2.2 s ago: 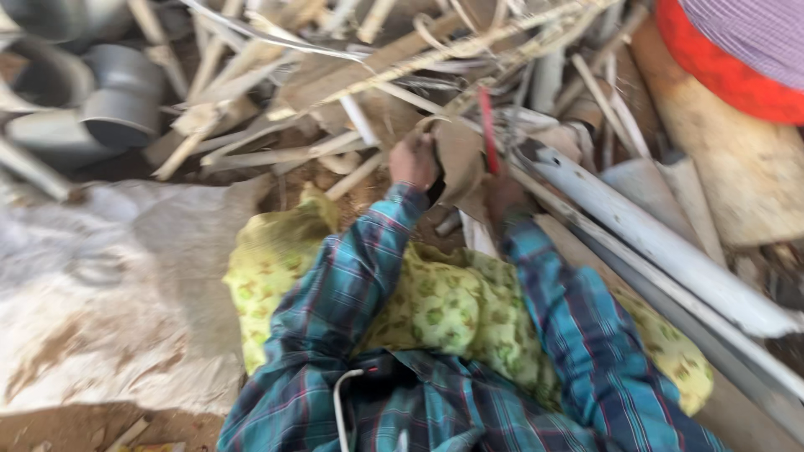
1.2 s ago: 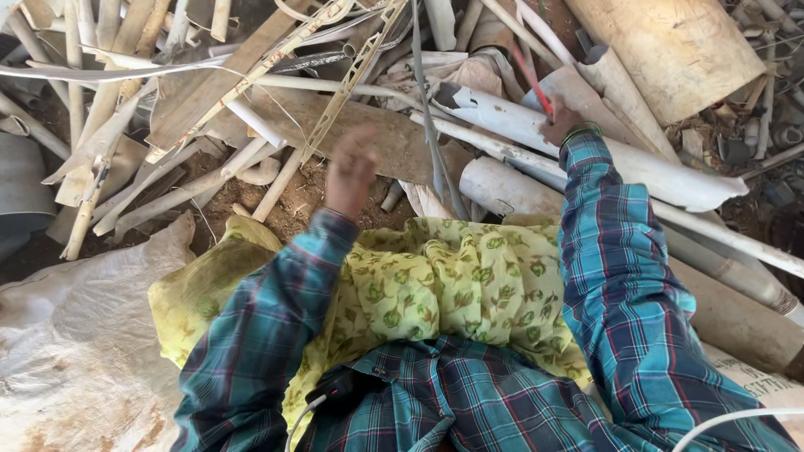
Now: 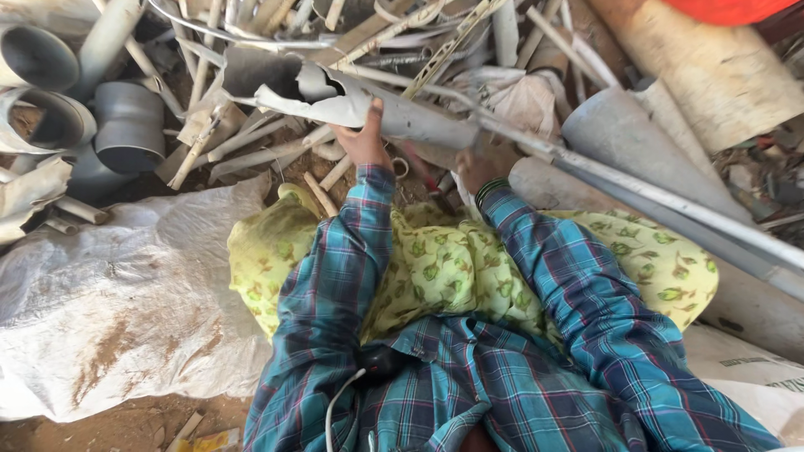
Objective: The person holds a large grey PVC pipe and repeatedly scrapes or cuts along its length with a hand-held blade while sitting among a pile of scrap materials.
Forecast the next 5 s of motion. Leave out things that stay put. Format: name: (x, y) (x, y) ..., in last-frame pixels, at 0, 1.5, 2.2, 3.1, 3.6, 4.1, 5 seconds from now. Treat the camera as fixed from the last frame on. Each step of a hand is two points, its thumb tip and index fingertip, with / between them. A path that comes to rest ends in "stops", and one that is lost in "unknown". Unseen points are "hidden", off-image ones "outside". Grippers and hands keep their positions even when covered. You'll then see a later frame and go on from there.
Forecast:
broken grey PVC pipe: (345, 103) (348, 86) (333, 73) (336, 66) (327, 49) (325, 78) (308, 79)
long red blade: (425, 173) (454, 148) (472, 143) (453, 112) (436, 106) (459, 130) (453, 136)
left hand: (374, 101)/(330, 98) (388, 95)/(332, 93) (391, 102)/(350, 97) (404, 100)/(345, 92) (410, 101)/(345, 89) (393, 99)/(349, 97) (394, 102)/(338, 106)
right hand: (460, 162)/(460, 159) (458, 164)/(462, 157) (451, 157)/(456, 148) (447, 144)/(453, 137) (437, 152)/(444, 144) (436, 149)/(446, 144) (435, 154)/(442, 149)

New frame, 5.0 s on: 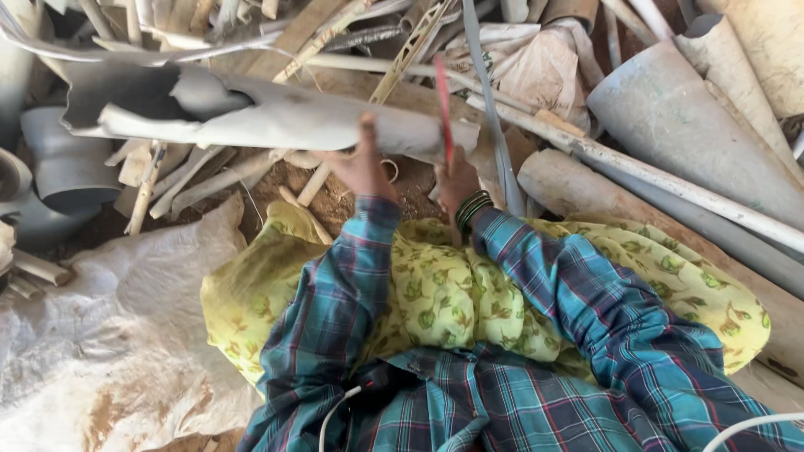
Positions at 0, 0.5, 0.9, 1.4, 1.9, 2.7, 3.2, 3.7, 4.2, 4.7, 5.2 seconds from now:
broken grey PVC pipe: (276, 117) (289, 94) (276, 115) (277, 109) (273, 108) (280, 106) (276, 119) (262, 89) (264, 72) (272, 87) (290, 85)
long red blade: (447, 138) (422, 103) (450, 119) (430, 124) (458, 130) (425, 116) (461, 142) (414, 115) (436, 151) (427, 132) (443, 143)
left hand: (376, 117)/(319, 125) (392, 118)/(328, 116) (380, 116)/(324, 120) (381, 116)/(328, 113) (379, 113)/(331, 104) (384, 117)/(348, 106) (384, 116)/(349, 105) (384, 113)/(328, 108) (386, 112)/(319, 108) (391, 118)/(339, 108) (400, 117)/(352, 103)
right hand: (430, 161)/(437, 153) (432, 154)/(439, 150) (436, 150)/(442, 144) (440, 145)/(434, 153) (434, 152)/(439, 145) (437, 149)/(440, 147) (436, 161)/(441, 156) (428, 158)/(430, 159) (424, 171)/(432, 149) (420, 166)/(425, 161) (428, 164)/(436, 146)

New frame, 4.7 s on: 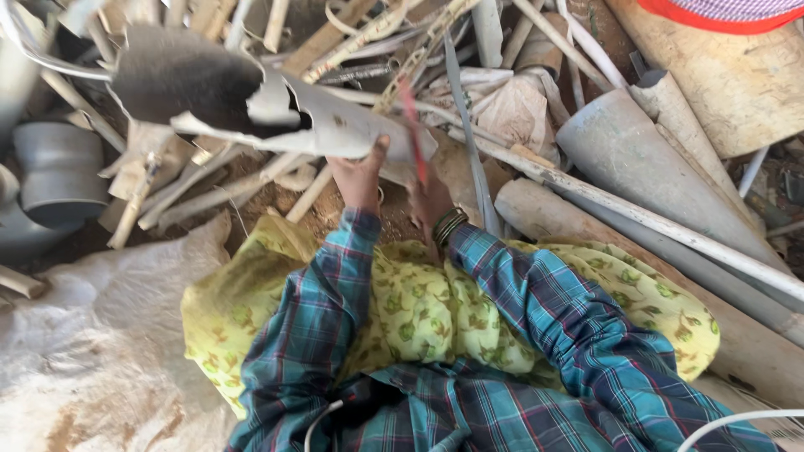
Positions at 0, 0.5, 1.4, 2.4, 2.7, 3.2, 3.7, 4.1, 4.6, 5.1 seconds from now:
broken grey PVC pipe: (276, 108) (293, 108) (284, 135) (270, 145) (272, 129) (270, 143) (268, 131) (271, 131) (303, 120) (300, 130)
long red blade: (418, 157) (433, 168) (446, 178) (451, 170) (430, 150) (423, 165) (434, 159) (444, 166) (405, 138) (448, 159)
left hand: (387, 142)/(337, 131) (395, 141)/(350, 127) (379, 138)/(345, 136) (356, 139)/(315, 143) (375, 144)/(322, 137) (368, 140)/(322, 136) (367, 136)/(320, 134) (367, 134)/(317, 140) (384, 140)/(350, 128) (379, 133)/(341, 133)
right hand: (411, 188)/(416, 184) (419, 187)/(426, 170) (425, 184)/(432, 176) (423, 182)/(431, 177) (418, 183)/(424, 180) (419, 178)/(420, 186) (420, 181)/(423, 181) (417, 181)/(421, 179) (415, 183)/(421, 174) (425, 173)/(433, 168)

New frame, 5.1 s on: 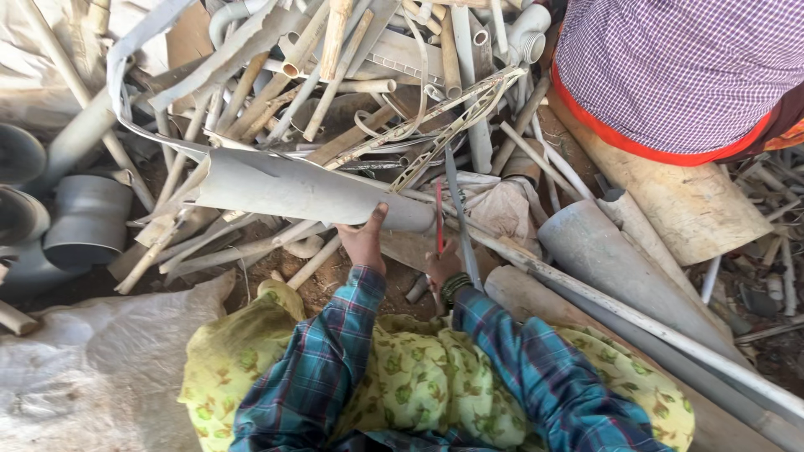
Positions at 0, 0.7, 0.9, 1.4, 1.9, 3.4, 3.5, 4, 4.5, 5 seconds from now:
broken grey PVC pipe: (314, 192) (318, 189) (321, 184) (306, 193) (319, 180) (294, 182) (297, 179) (314, 192) (332, 199) (337, 204)
long red blade: (440, 236) (443, 233) (410, 198) (439, 230) (413, 200) (416, 220) (428, 239) (398, 207) (433, 243) (414, 229)
left hand: (386, 205)/(349, 200) (392, 208)/(353, 197) (394, 212)/(366, 198) (382, 207)/(361, 198) (390, 207)/(356, 197) (376, 200)/(340, 192) (375, 200)/(330, 194) (379, 204)/(341, 195) (389, 217)/(365, 203) (389, 226)/(366, 208)

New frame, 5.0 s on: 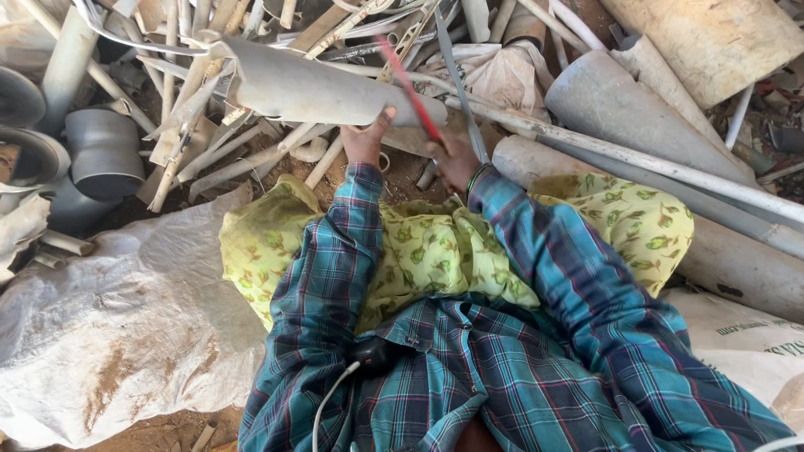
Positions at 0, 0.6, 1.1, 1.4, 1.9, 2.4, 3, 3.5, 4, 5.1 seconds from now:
broken grey PVC pipe: (329, 95) (307, 78) (298, 67) (296, 73) (310, 77) (314, 83) (313, 80) (307, 83) (300, 85) (300, 89)
long red blade: (420, 110) (440, 127) (393, 101) (399, 112) (435, 131) (421, 113) (444, 133) (389, 101) (436, 122) (444, 124)
left hand: (390, 110)/(363, 96) (384, 104)/(335, 95) (376, 101)/(331, 84) (371, 98)/(330, 84) (377, 102)/(346, 93) (379, 104)/(349, 91) (386, 104)/(345, 90) (373, 98)/(315, 97) (373, 97)/(317, 92) (380, 94)/(331, 90)
right hand: (432, 144)/(434, 140) (431, 144)/(435, 137) (412, 142)/(415, 137) (413, 148)/(414, 145) (421, 145)/(427, 137) (419, 144)/(420, 140) (427, 141)/(431, 140) (416, 138)/(418, 131) (421, 143)/(424, 141) (422, 137)/(423, 140)

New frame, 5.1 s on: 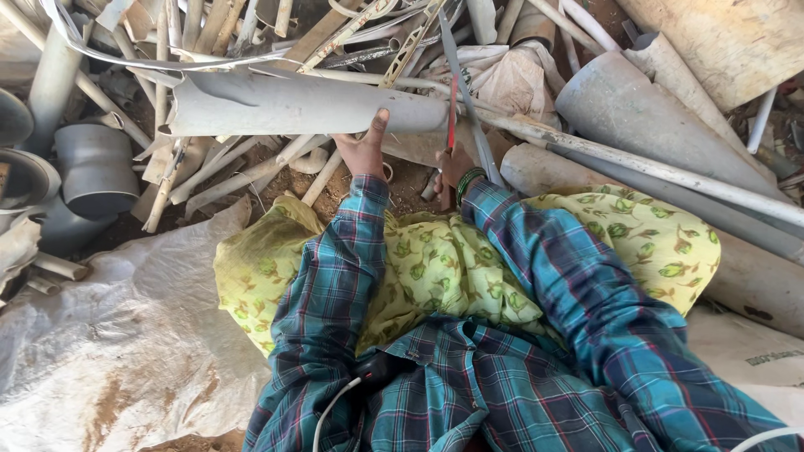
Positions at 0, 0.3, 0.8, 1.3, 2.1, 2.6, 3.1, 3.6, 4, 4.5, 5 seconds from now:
broken grey PVC pipe: (308, 107) (325, 100) (320, 111) (322, 100) (316, 101) (324, 96) (318, 101) (305, 105) (306, 102) (298, 101) (301, 83)
long red blade: (451, 138) (448, 137) (411, 108) (426, 109) (461, 137) (399, 99) (440, 121) (425, 126) (406, 122) (448, 150) (412, 116)
left hand: (386, 111)/(339, 107) (396, 115)/(360, 106) (387, 114)/(359, 106) (387, 114)/(356, 105) (383, 112)/(354, 103) (390, 112)/(346, 101) (383, 108)/(344, 103) (366, 106)/(325, 110) (371, 106)/(322, 113) (374, 106)/(328, 111) (383, 110)/(338, 103)

